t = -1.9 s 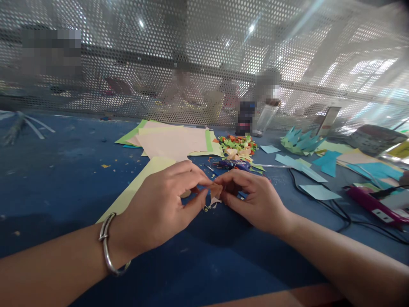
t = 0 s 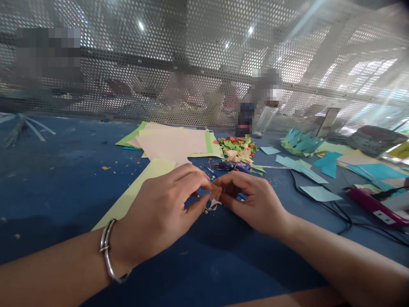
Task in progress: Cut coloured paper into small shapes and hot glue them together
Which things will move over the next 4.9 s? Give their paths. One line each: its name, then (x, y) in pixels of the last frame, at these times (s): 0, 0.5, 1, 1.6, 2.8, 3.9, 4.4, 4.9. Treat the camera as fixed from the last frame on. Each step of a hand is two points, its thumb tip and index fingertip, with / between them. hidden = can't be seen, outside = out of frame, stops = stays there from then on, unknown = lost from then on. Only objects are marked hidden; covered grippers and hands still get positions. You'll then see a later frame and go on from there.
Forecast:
small peach paper flower: (215, 192) (215, 192) (215, 192) (215, 194) (213, 195) (210, 196) (210, 200) (213, 189)
left hand: (205, 194)/(212, 193) (205, 194)/(211, 193) (206, 194)/(211, 192) (209, 200)/(211, 198) (206, 196)/(212, 198) (212, 200)/(203, 198) (214, 201)/(201, 197) (215, 189)/(203, 191)
right hand: (219, 194)/(214, 190) (219, 194)/(213, 190) (220, 193)/(214, 189) (221, 196)/(213, 193) (222, 198)/(213, 198) (214, 202)/(209, 201) (214, 202)/(209, 203) (216, 192)/(217, 189)

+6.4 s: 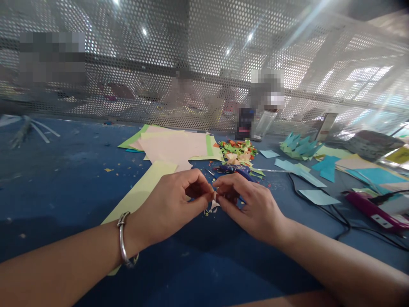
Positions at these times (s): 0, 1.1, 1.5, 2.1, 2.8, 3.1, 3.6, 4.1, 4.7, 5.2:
small peach paper flower: (214, 194) (213, 195) (213, 198) (213, 195) (211, 199) stops
left hand: (211, 197)/(211, 196) (211, 198)/(214, 198) (210, 199)/(216, 201) (210, 196)/(212, 198) (211, 199)/(209, 201) (210, 202)/(210, 204) stops
right hand: (221, 197)/(215, 190) (219, 200)/(214, 199) (219, 199)/(216, 203) (218, 197)/(211, 196) (217, 200)/(211, 201) (217, 203)/(212, 205) (217, 203)/(213, 207) (217, 202)/(213, 207) (218, 203)/(215, 209) (218, 204)/(215, 211)

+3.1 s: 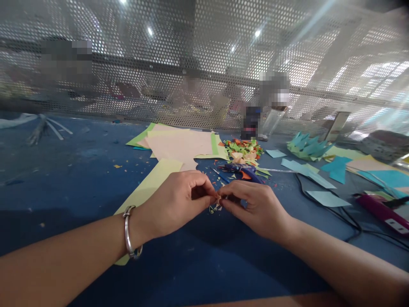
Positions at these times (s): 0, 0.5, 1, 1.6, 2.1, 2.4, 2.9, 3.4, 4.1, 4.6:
small peach paper flower: (217, 198) (216, 199) (216, 197) (217, 199) (216, 198) (218, 200) (218, 200) (215, 198) (202, 173) (201, 171)
blue hot glue gun: (244, 172) (244, 172) (244, 172) (244, 172) (244, 172) (244, 172) (244, 172) (244, 172) (246, 171) (267, 158)
left hand: (216, 198)/(215, 200) (214, 198)/(216, 201) (213, 198)/(215, 201) (213, 200)/(215, 202) (213, 199)/(215, 203) (214, 201)/(215, 204) (214, 200)/(216, 205) (211, 197)/(213, 202) (202, 173)/(198, 173) (204, 171)/(197, 171)
right hand: (223, 200)/(217, 201) (222, 200)/(219, 203) (223, 199)/(218, 203) (224, 199)/(221, 206) (224, 200)/(221, 207) (225, 202)/(224, 209) (225, 201)/(224, 209) (225, 197)/(221, 204) (250, 181)/(255, 178) (257, 159)/(267, 165)

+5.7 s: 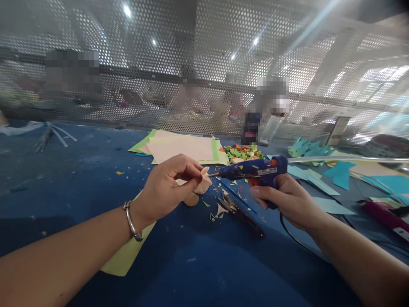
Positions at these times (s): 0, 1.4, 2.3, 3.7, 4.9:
small peach paper flower: (205, 174) (205, 178) (199, 166) (208, 183) (213, 206)
blue hot glue gun: (257, 171) (256, 174) (252, 168) (249, 178) (249, 178)
tiny yellow-green paper curl: (212, 217) (212, 217) (212, 217) (213, 218) (223, 210)
left hand: (203, 178)/(203, 182) (204, 180)/(204, 184) (198, 172)/(197, 169) (205, 184)/(205, 185) (207, 205)/(214, 207)
right hand: (248, 188)/(266, 207) (248, 189)/(260, 203) (246, 174)/(256, 185) (220, 219)/(217, 219) (231, 213)/(225, 215)

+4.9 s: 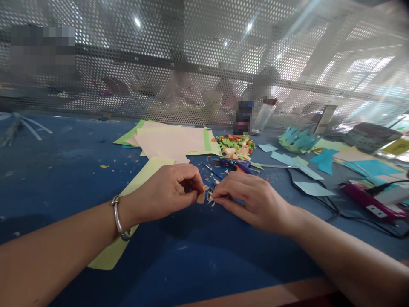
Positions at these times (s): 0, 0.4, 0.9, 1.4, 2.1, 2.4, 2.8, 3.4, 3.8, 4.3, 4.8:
small peach paper flower: (202, 195) (202, 204) (202, 204) (205, 186) (208, 187) (207, 189) (208, 190) (208, 192) (206, 187) (206, 182) (223, 160)
tiny yellow-green paper curl: (210, 198) (209, 203) (208, 201) (209, 182) (211, 183) (211, 185) (212, 186) (212, 188) (210, 182) (208, 175) hidden
left hand: (195, 194)/(202, 196) (199, 201)/(203, 202) (202, 202)/(205, 203) (207, 185)/(200, 184) (202, 188)/(205, 190) (200, 186)/(205, 190) (202, 187)/(205, 192) (201, 189)/(204, 197) (200, 187)/(201, 191) (200, 182)/(199, 185) (197, 178)/(193, 186)
right hand: (219, 201)/(214, 203) (216, 209)/(209, 210) (215, 203)/(209, 201) (215, 193)/(212, 185) (216, 190)/(212, 186) (217, 189)/(214, 188) (219, 192)/(215, 191) (218, 194)/(214, 194) (217, 191)/(212, 183) (213, 190)/(214, 190) (234, 166)/(231, 167)

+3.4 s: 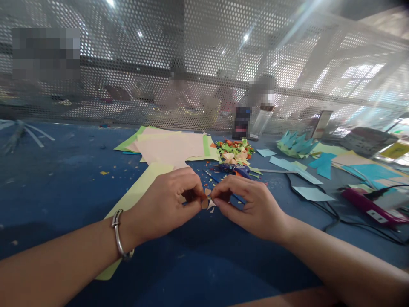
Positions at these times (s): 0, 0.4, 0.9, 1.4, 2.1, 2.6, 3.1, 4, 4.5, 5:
small peach paper flower: (206, 199) (205, 194) (205, 188) (221, 166) (228, 159) stops
long yellow paper strip: (132, 195) (132, 195) (132, 195) (132, 195) (132, 195) (132, 195) (126, 205) (103, 242) (94, 234) (101, 232)
tiny yellow-green paper curl: (210, 196) (208, 191) (207, 183) hidden hidden hidden hidden hidden hidden hidden
left hand: (200, 196)/(202, 204) (199, 194)/(200, 198) (199, 189)/(198, 193) (195, 186)/(192, 193) (175, 178)/(175, 181) (159, 166)/(159, 159) unknown
right hand: (217, 201)/(213, 201) (216, 198)/(211, 190) (211, 197)/(213, 196) (232, 173)/(229, 174) (251, 150)/(250, 155) (233, 169)/(232, 170) (232, 172)/(231, 173) (215, 199)/(217, 203) (223, 209)/(227, 211) (221, 209)/(225, 210)

